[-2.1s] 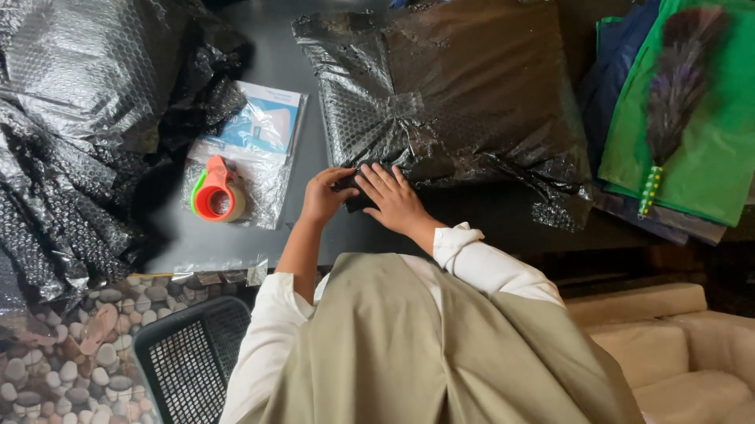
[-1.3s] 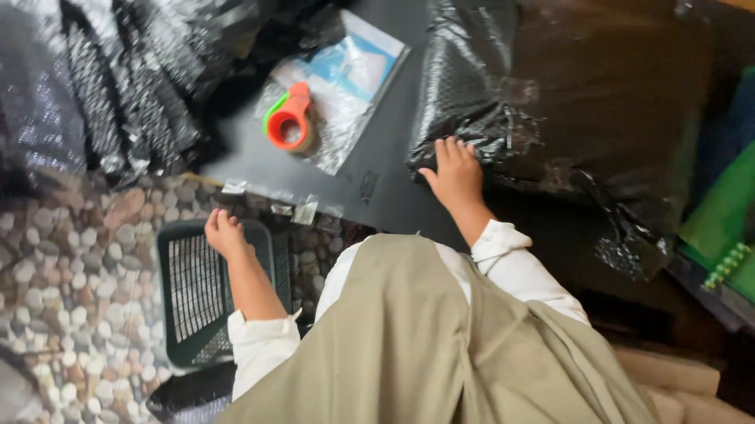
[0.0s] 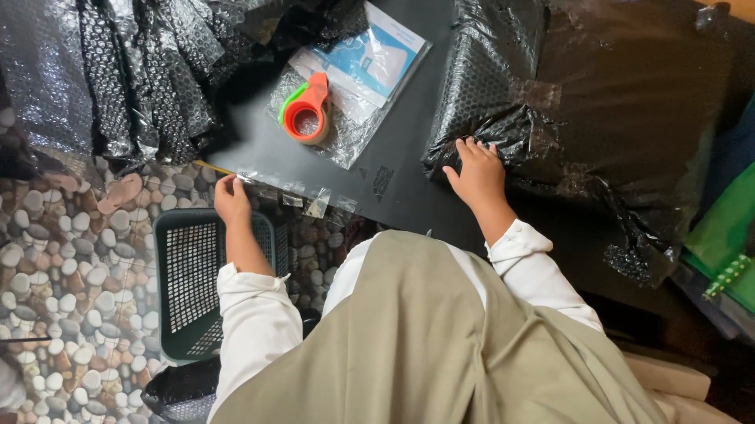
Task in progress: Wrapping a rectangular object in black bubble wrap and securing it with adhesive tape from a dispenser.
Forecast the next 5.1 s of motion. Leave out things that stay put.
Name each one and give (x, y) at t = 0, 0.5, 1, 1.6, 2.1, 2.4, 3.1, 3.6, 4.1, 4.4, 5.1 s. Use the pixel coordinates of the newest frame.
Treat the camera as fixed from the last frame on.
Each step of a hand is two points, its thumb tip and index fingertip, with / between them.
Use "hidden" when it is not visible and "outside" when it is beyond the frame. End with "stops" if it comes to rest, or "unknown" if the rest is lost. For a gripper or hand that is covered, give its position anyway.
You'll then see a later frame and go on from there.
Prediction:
loose black bubble wrap sheets: (118, 82) (118, 82) (100, 47) outside outside (129, 19) stops
left hand: (237, 179)/(235, 176) (109, 145)/(104, 183) (138, 111)/(104, 111) (162, 12)/outside (140, 74)/(94, 61) (216, 179)/(205, 173) (238, 176)/(233, 173) (239, 178)/(239, 176) (242, 179)/(236, 177) (243, 187)/(241, 186) (243, 183)/(235, 182)

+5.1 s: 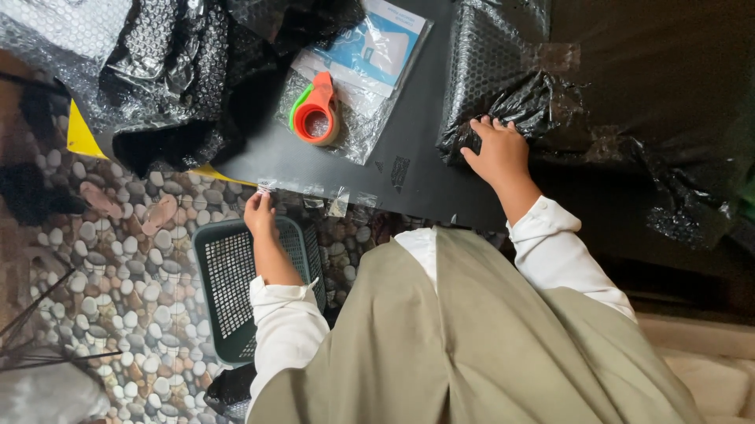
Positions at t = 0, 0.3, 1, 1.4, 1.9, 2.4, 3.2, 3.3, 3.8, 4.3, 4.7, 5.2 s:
rectangular package wrapped in black bubble wrap: (602, 80) (603, 82) (600, 77) (613, 66) (616, 65) (614, 64) (613, 59) (617, 60) (613, 69) (600, 63) stops
strip of clear tape: (265, 187) (265, 185) (263, 187) (271, 201) (359, 171) (480, 129) (471, 123) (477, 122) (478, 119) (443, 75) stops
left hand: (267, 192)/(260, 192) (264, 191)/(260, 191) (259, 202)/(255, 199) (266, 205)/(263, 206) (353, 179)/(350, 173) (464, 153)/(464, 142) (467, 137)/(464, 134) (475, 130)/(479, 114) (464, 143)/(467, 103) (436, 103)/(446, 63) (571, 207)/(630, 194) (603, 209)/(596, 211)
right hand: (466, 149)/(472, 122) (467, 149)/(474, 123) (465, 150)/(471, 121) (467, 152)/(474, 124) (482, 153)/(483, 117) (484, 122)/(489, 121) (472, 111)/(491, 106) (475, 109)/(488, 103) (473, 132)/(483, 101) (693, 208)/(724, 196) (642, 221)/(674, 219) (618, 222)/(633, 190)

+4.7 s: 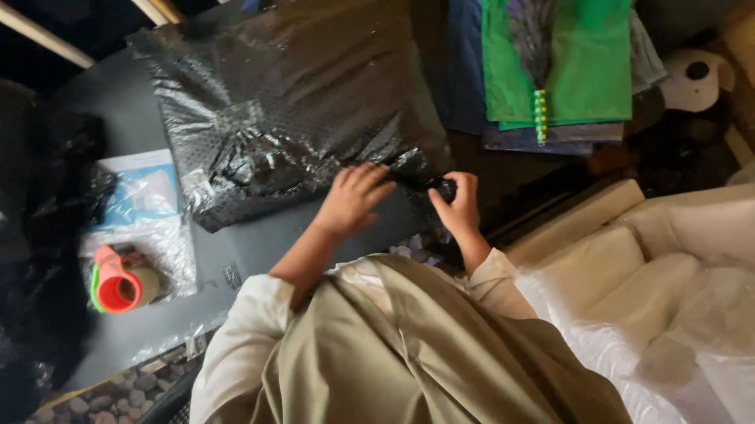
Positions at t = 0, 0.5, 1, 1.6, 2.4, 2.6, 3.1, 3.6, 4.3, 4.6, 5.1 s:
rectangular package wrapped in black bubble wrap: (295, 115) (295, 112) (296, 111) (296, 109) (294, 103) (295, 101) (296, 104) (319, 97) (320, 104) (329, 112) (305, 113)
strip of clear tape: (145, 360) (145, 360) (145, 360) (145, 360) (145, 360) (145, 360) (145, 360) (145, 360) (145, 368) (130, 380) (215, 310)
left hand: (371, 219)/(393, 186) (402, 200)/(401, 204) (396, 193)/(399, 191) (417, 196)/(412, 188) (397, 147)/(402, 144) (397, 143)/(397, 142) (364, 209)/(368, 199) (193, 374)/(181, 378) (148, 373)/(153, 371) (134, 386)/(136, 387) (229, 297)/(225, 296)
right hand: (431, 192)/(448, 176) (408, 208)/(410, 173) (455, 202)/(442, 186) (404, 191)/(411, 185) (410, 149)/(424, 138) (410, 143)/(424, 125) (411, 144)/(412, 131) (421, 130)/(423, 127) (412, 152)/(414, 144) stops

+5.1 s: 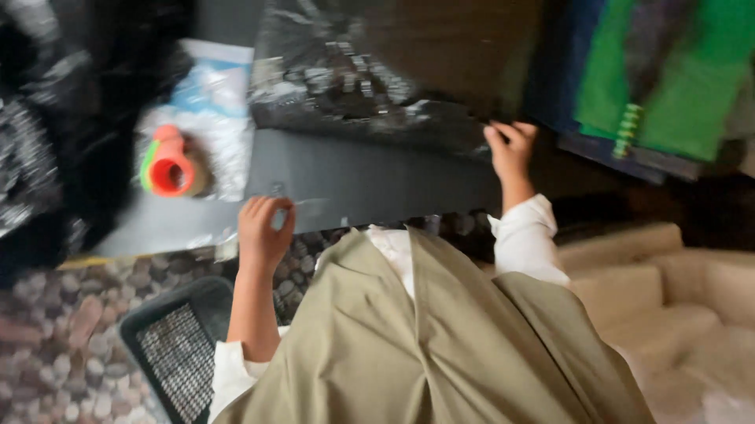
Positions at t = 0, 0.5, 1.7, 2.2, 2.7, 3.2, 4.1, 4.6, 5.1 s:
rectangular package wrapped in black bubble wrap: (395, 57) (394, 42) (405, 34) (408, 37) (400, 40) (458, 56) (436, 43) (387, 72) (392, 76)
strip of clear tape: (281, 214) (485, 138) (484, 121) (487, 121) (487, 121) hidden hidden hidden hidden
left hand: (293, 207)/(291, 205) (489, 128)/(488, 124) (478, 134)/(480, 117) (473, 146)/(481, 117) (420, 151)/(364, 140) (412, 110)/(346, 96) (293, 138)/(267, 128) (321, 176)/(263, 152) (364, 199)/(346, 158)
right hand: (488, 129)/(497, 124) (483, 131)/(488, 124) (480, 128)/(493, 111) (519, 97)/(541, 74) (503, 49)/(515, 55) (498, 161)/(499, 174) (432, 176)/(440, 186) (513, 112)/(535, 66) (488, 160)/(501, 104)

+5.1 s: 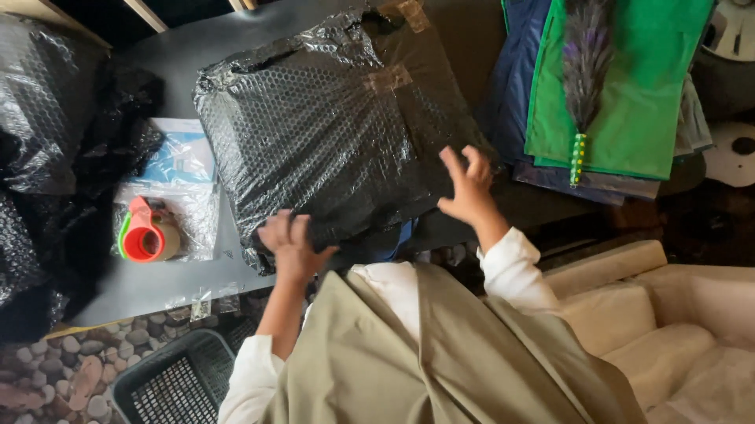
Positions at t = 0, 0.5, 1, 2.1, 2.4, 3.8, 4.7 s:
left hand: (328, 249)/(303, 214) (329, 202)/(329, 191) (389, 204)/(401, 203) (375, 215)/(385, 196) (373, 204)/(374, 198) (379, 234)/(381, 203) (366, 233)/(353, 209)
right hand: (442, 203)/(445, 151) (408, 248)/(399, 241) (407, 253)/(398, 244) (412, 185)/(400, 181) (434, 198)/(419, 193) (386, 201)/(378, 193) (388, 202)/(383, 206)

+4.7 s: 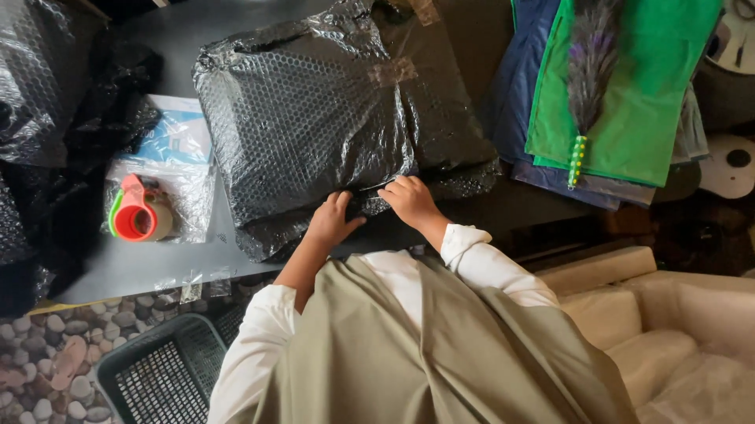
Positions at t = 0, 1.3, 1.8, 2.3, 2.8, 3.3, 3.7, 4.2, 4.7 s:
rectangular package wrapped in black bubble wrap: (340, 127) (341, 119) (340, 115) stops
strip of clear tape: hidden hidden hidden (172, 292) (179, 290) (155, 301) (222, 251) (371, 164) (367, 161)
left hand: (361, 221)/(349, 197) (347, 167)/(345, 165) (344, 184)/(339, 161) (179, 307)/(167, 316) (174, 300)/(173, 302) (148, 309)/(148, 309) (231, 240)/(229, 239) (361, 173)/(362, 166) (357, 157)/(354, 152)
right hand: (385, 191)/(380, 194) (365, 198)/(356, 185) (367, 203)/(354, 168) (357, 202)/(356, 167) (351, 203)/(356, 170) (356, 201)/(355, 170) (373, 177)/(352, 156) (375, 156)/(361, 129) (356, 169)/(364, 128)

